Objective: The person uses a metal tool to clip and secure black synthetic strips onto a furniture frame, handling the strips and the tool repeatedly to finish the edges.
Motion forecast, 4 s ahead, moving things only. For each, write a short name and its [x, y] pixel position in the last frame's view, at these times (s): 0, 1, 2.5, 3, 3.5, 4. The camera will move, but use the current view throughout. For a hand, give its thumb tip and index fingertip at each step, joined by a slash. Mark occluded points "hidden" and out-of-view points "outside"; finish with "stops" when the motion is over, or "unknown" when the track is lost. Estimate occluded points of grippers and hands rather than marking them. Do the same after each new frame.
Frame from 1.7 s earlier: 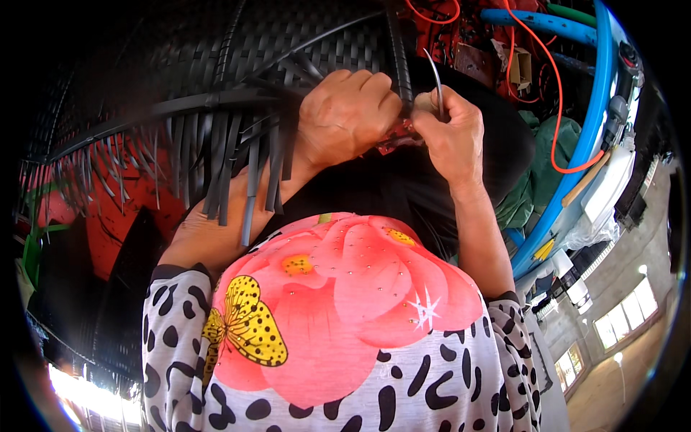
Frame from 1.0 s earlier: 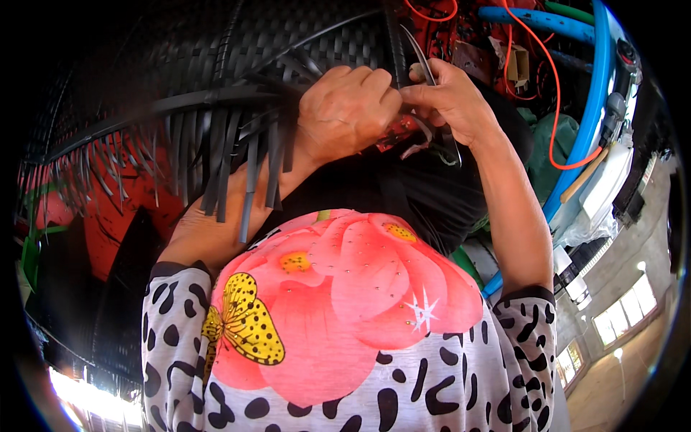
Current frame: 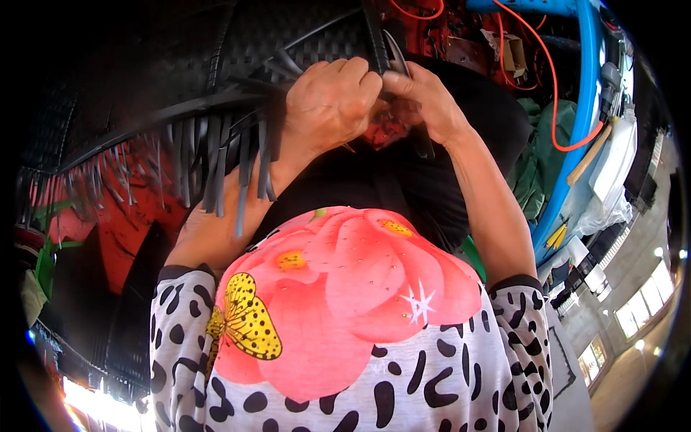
curved metal weaving tool: [406, 73] [414, 61] [514, 12] [542, 10] [455, 65] [448, 94]
black woven furniture frame: [211, 73] [157, 49] hidden hidden hidden [100, 54]
left hand: [376, 102]/[361, 90] [354, 64]/[365, 50] outside outside [364, 48]/[396, 26] [377, 76]/[379, 61]
right hand: [380, 79]/[386, 79] [383, 80]/[402, 36] outside outside [390, 37]/[419, 30] [429, 65]/[421, 54]

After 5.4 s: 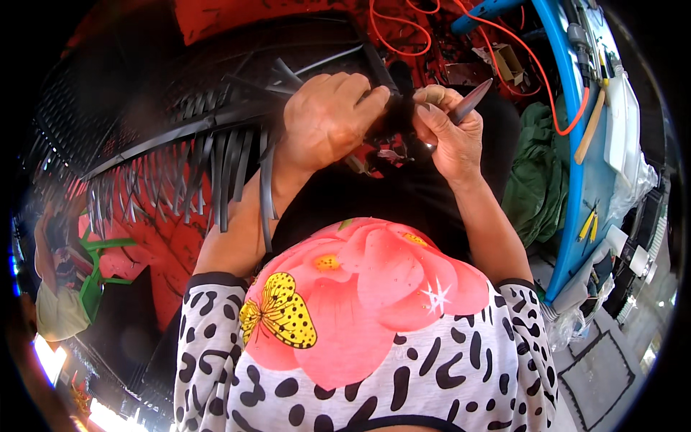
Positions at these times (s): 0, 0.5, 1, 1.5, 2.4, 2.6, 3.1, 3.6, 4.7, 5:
curved metal weaving tool: [458, 112] [456, 93] [456, 100] [457, 94] [460, 120] [460, 113] [452, 107] [448, 81] [451, 96] [458, 88]
black woven furniture frame: [189, 92] [201, 96] [215, 97] [233, 99] [239, 99] stops
left hand: [367, 105]/[381, 89] [381, 109]/[387, 91] [389, 109]/[396, 94] [394, 117]/[408, 97] [399, 115]/[410, 100] [399, 116]/[411, 100] [402, 114]/[414, 96] stops
right hand: [417, 105]/[415, 89] [417, 84]/[420, 86] [418, 97]/[423, 89] [438, 99]/[439, 96] [433, 89]/[438, 99] [432, 91]/[439, 98] [421, 82]/[434, 93] [419, 80]/[420, 78] [440, 102]/[445, 96] [435, 98]/[442, 87]

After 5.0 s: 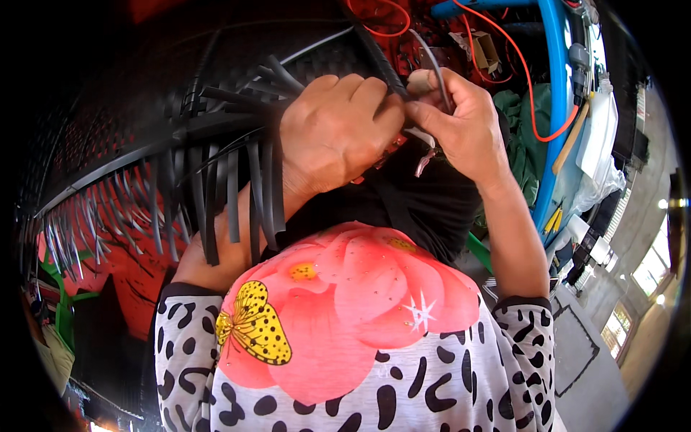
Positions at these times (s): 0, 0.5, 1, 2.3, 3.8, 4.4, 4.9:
curved metal weaving tool: [444, 92] [475, 121] [465, 149] [462, 151] [435, 108] [436, 94] [447, 110]
black woven furniture frame: [186, 103] [216, 70] [180, 81] [178, 86] [177, 87] [179, 88] [182, 94]
left hand: [378, 118]/[393, 99] [382, 113]/[407, 100] [375, 113]/[395, 99] [373, 111]/[393, 97] [366, 111]/[385, 96] [367, 113]/[388, 99] [365, 120]/[386, 102]
right hand: [416, 100]/[424, 88] [440, 110]/[442, 103] [457, 171]/[465, 124] [465, 147]/[443, 119] [417, 97]/[416, 100] [410, 107]/[409, 98] [412, 122]/[414, 111]

